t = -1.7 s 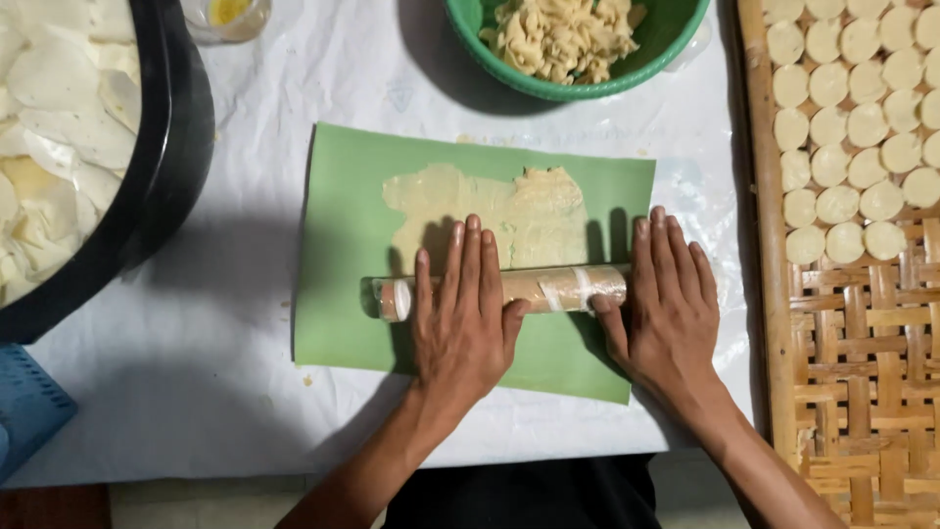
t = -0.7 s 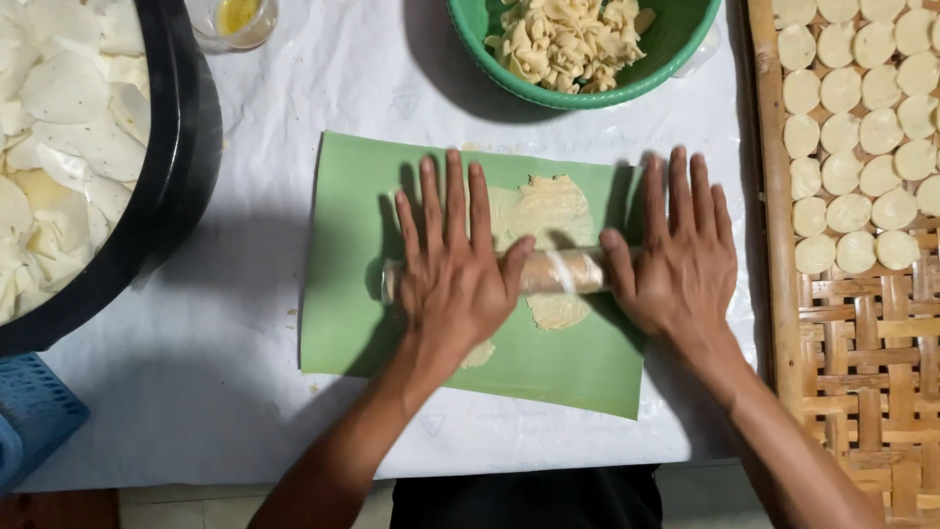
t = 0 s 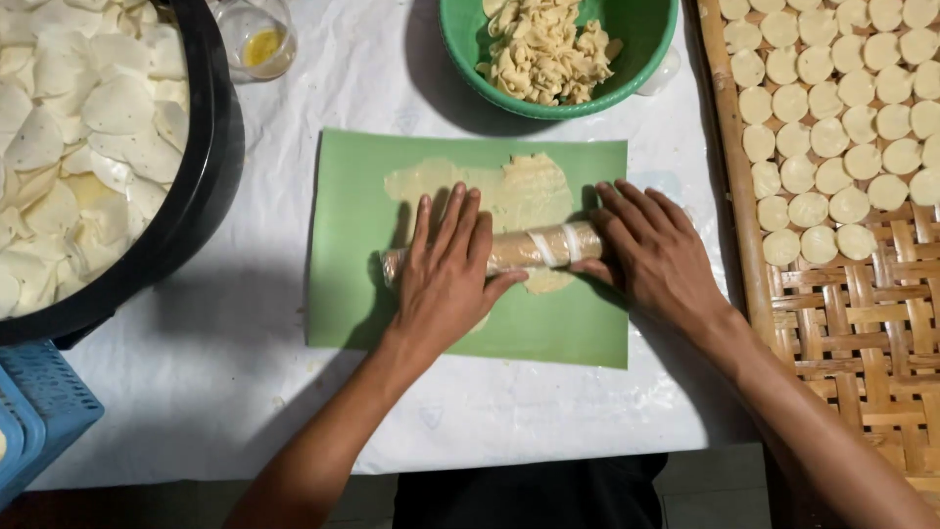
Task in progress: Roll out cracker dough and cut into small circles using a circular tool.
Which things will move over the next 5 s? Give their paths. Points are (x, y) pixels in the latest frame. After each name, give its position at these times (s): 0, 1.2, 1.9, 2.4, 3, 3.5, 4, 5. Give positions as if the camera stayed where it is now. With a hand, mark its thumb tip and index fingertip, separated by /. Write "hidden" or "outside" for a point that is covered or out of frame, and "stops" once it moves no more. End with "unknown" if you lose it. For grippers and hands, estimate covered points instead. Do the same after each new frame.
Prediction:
plastic-wrapped rolling pin: (521, 250) (549, 304) (515, 206) (502, 203) (512, 210) (530, 226) (553, 283) (554, 269)
green plastic mat: (470, 247) (470, 247) (470, 247) (470, 247) (470, 247) (470, 247) (470, 247) (446, 259)
rolled dough sheet: (496, 220) (496, 220) (496, 220) (496, 220) (496, 220) (496, 220) (496, 220) (457, 245)
left hand: (526, 273)/(486, 212) (489, 330)/(484, 285) (466, 243)/(462, 198) (482, 168)/(438, 130) (494, 198)/(446, 152) (475, 170)/(425, 133) (529, 310)/(482, 261) (502, 310)/(485, 273)
right hand: (570, 259)/(592, 207) (706, 295)/(718, 273) (583, 340)/(601, 343) (570, 125)/(590, 100) (582, 158)/(604, 95) (578, 139)/(631, 106) (626, 257)/(667, 196) (601, 307)/(598, 328)

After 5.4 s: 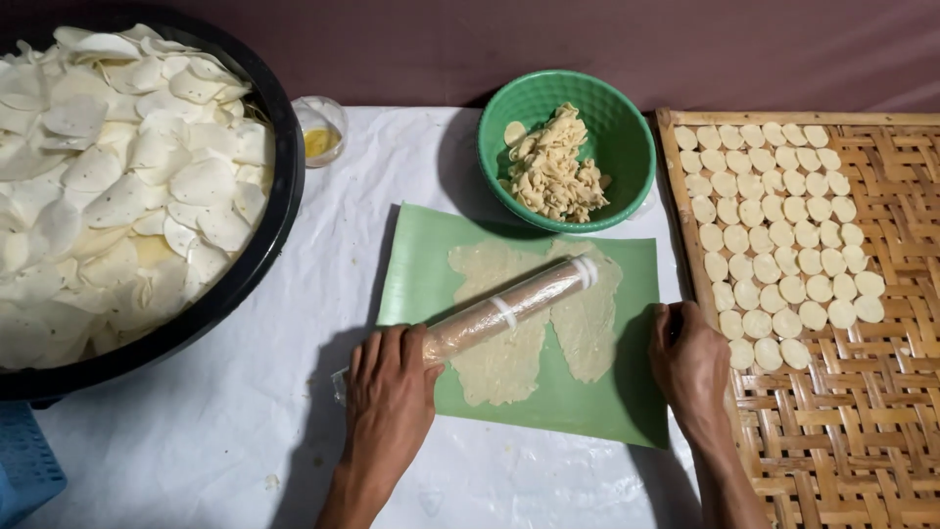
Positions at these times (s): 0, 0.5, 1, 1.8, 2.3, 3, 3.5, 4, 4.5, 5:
plastic-wrapped rolling pin: (473, 325) (463, 315) (463, 310) (462, 309) (471, 304) (487, 303) (527, 280) (531, 293) (537, 310) (534, 300)
small dough scrap: hidden hidden hidden hidden (594, 242) (547, 309) (552, 314) (558, 319) stops
left hand: (434, 369)/(421, 333) (431, 362)/(406, 331) (431, 360)/(405, 329) (431, 358)/(405, 325) (432, 360)/(407, 330) (441, 344)/(427, 304) (499, 301)/(486, 259) (514, 298)/(488, 247) (515, 323)/(488, 272) (512, 244)/(470, 203)
right hand: (661, 310)/(668, 327) (553, 182)/(525, 155) (571, 156)/(581, 130) (568, 205)/(575, 187) (594, 252)/(594, 216) (552, 342)/(547, 311) (606, 247)/(613, 261) (599, 285)/(614, 246) (602, 308)/(621, 261) (591, 242)/(611, 251)

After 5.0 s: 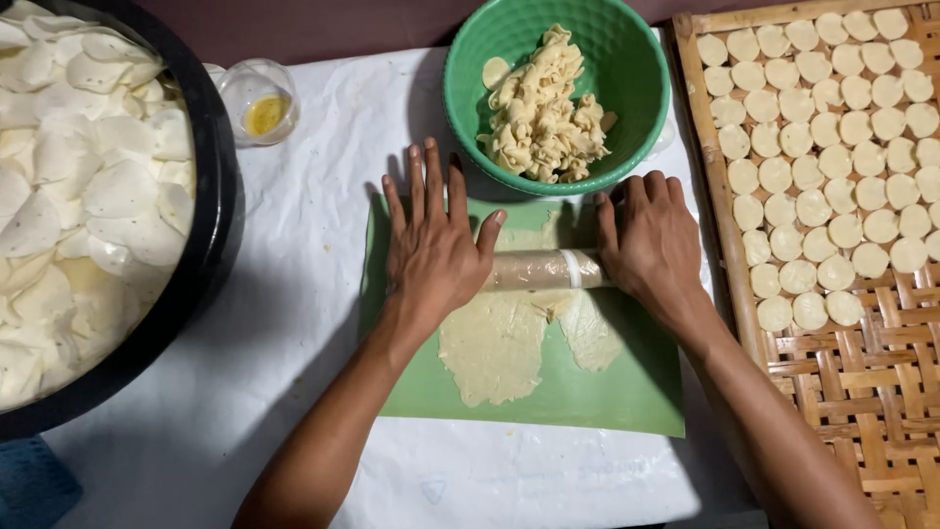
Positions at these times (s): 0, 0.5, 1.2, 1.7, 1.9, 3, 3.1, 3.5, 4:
plastic-wrapped rolling pin: (532, 270) (533, 269) (539, 297) (536, 351) (556, 319) (543, 262) (546, 242) (567, 298) (491, 277)
left hand: (500, 211)/(451, 165) (494, 230)/(455, 187) (504, 237)/(456, 188) (507, 375)/(489, 327) (514, 343)/(492, 312) (514, 271)/(478, 215) (511, 223)/(465, 180) (504, 332)/(500, 287) (424, 308)/(428, 269)
right hand: (597, 198)/(623, 205) (594, 221)/(625, 172) (592, 226)/(630, 180) (600, 341)/(644, 272) (618, 272)/(649, 223) (619, 235)/(659, 183) (611, 192)/(647, 145) (656, 331)/(710, 279) (664, 288)/(698, 265)

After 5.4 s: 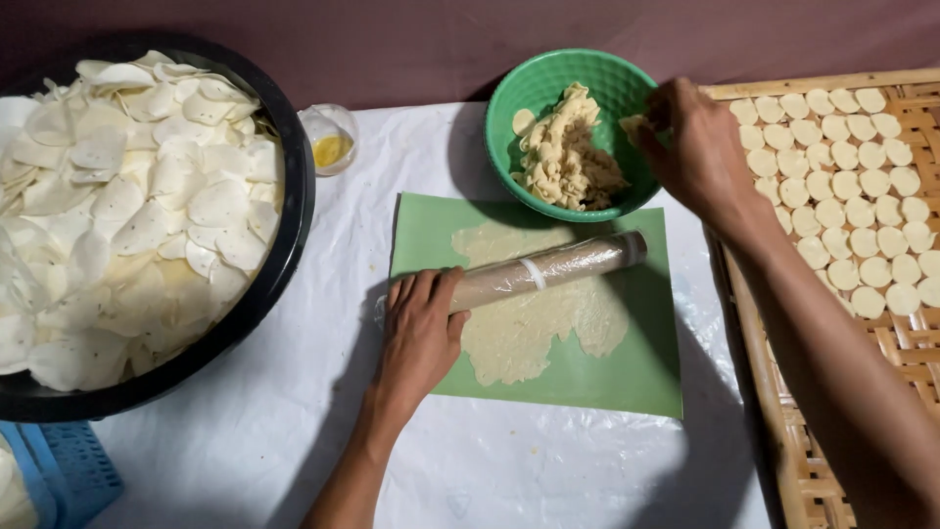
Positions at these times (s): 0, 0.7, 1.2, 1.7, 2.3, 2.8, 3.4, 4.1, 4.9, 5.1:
plastic-wrapped rolling pin: (517, 276) (545, 306) (545, 310) (554, 351) (553, 366) (552, 360) (561, 349) (555, 364) (547, 352) (550, 350)
small dough scrap: (633, 128) (571, 338) (592, 350) (592, 350) (592, 350) (592, 350) (561, 390) (580, 383) stops
left hand: (465, 318)/(461, 273) (486, 341)/(486, 297) (508, 308)/(484, 299) (524, 352)/(499, 303) (539, 384)/(509, 334) (523, 347)/(489, 298) (523, 318)/(494, 285) (540, 384)/(518, 337) (531, 364)/(472, 329) (529, 363)/(469, 320)
right hand: (638, 133)/(655, 115) (582, 372)/(560, 334) (600, 234)/(617, 225) (614, 332)/(639, 275) (628, 377)/(653, 318) (595, 325)/(621, 262) (572, 402)/(578, 404) (611, 357)/(610, 336) (529, 284)/(531, 231) (525, 287)/(528, 240)

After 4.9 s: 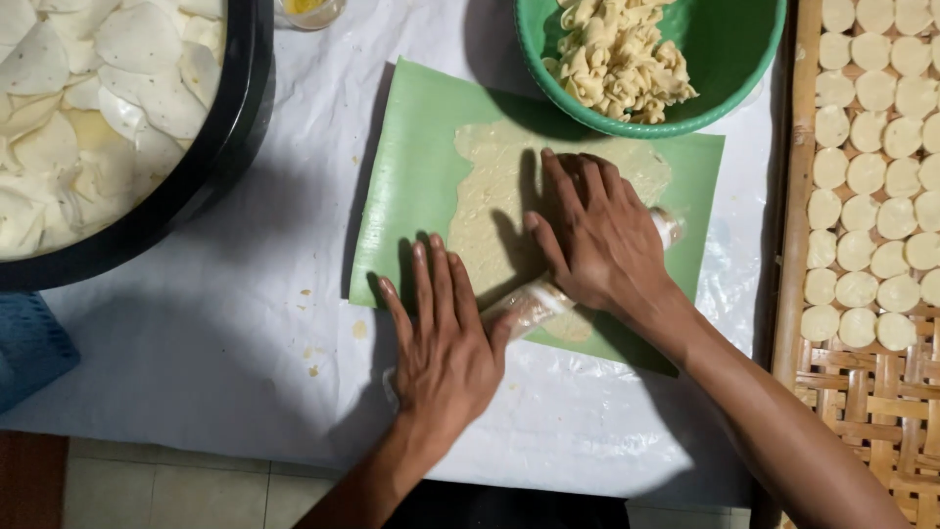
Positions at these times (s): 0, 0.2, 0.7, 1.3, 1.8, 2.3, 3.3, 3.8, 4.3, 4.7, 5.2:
plastic-wrapped rolling pin: (535, 303) (539, 301) (521, 335) (395, 265) (416, 330) (442, 325) (448, 300) (483, 292) (517, 298) (537, 315) (541, 311)
green plastic mat: (535, 215) (535, 215) (535, 215) (535, 215) (535, 215) (535, 215) (488, 237) (497, 291) (423, 327) stops
rolled dough sheet: (535, 220) (535, 220) (535, 220) (535, 220) (535, 220) (535, 220) (508, 251) (525, 307) (423, 327) stops
left hand: (514, 312)/(453, 258) (512, 310)/(451, 247) (465, 380)/(475, 322) (388, 287)/(357, 261) (400, 358)/(360, 311) (366, 285)/(304, 246) (399, 388)/(369, 330) (433, 351)/(428, 283) (481, 279)/(454, 256) (480, 321)/(440, 268) (486, 326)/(443, 267)
right hand: (531, 218)/(550, 148) (525, 222)/(543, 159) (708, 296)/(752, 268) (435, 230)/(478, 229) (442, 305)/(447, 222) (429, 241)/(447, 172) (657, 295)/(665, 267) (683, 319)/(704, 301) (489, 217)/(513, 214) (512, 289)/(519, 209) (516, 285)/(518, 202)

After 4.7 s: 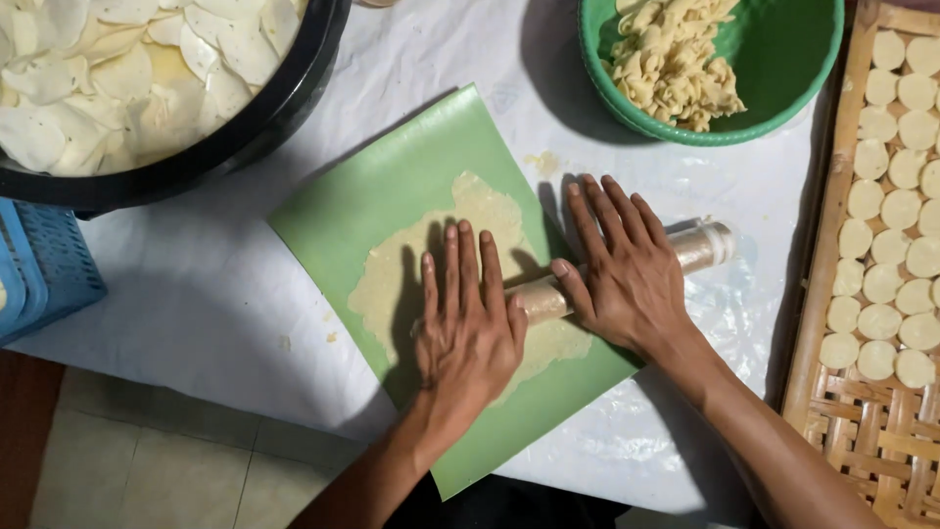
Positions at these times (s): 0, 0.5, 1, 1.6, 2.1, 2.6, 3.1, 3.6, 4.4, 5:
plastic-wrapped rolling pin: (573, 289) (577, 282) (583, 299) (491, 236) (527, 287) (545, 328) (554, 336) (441, 176) (475, 116) (479, 126)
green plastic mat: (455, 287) (455, 287) (455, 287) (538, 323) (438, 267) (438, 267) (446, 263) (653, 341) (675, 284) (675, 284)
rolled dough sheet: (463, 287) (463, 287) (463, 287) (550, 326) (449, 267) (449, 267) (451, 262) (661, 354) (690, 286) (690, 286)
small clear circular cutter: (795, 121) (795, 121) (795, 121) (795, 121) (795, 121) (795, 121) (795, 121) (795, 121) (846, 128) (593, 302)
left hand: (515, 290)/(485, 233) (521, 296)/(488, 233) (518, 354)/(504, 293) (419, 351)/(390, 308) (453, 337)/(449, 292) (512, 357)/(476, 297) (487, 387)/(483, 316) (404, 279)/(375, 237) (486, 229)/(444, 186) (518, 218)/(499, 227)
right hand: (553, 260)/(569, 186) (557, 258)/(569, 178) (641, 276)/(661, 222) (719, 335)/(701, 331) (654, 295)/(672, 347) (584, 306)/(613, 232) (579, 396)/(569, 394) (863, 348)/(843, 362) (800, 146)/(858, 104) (585, 319)/(622, 284)

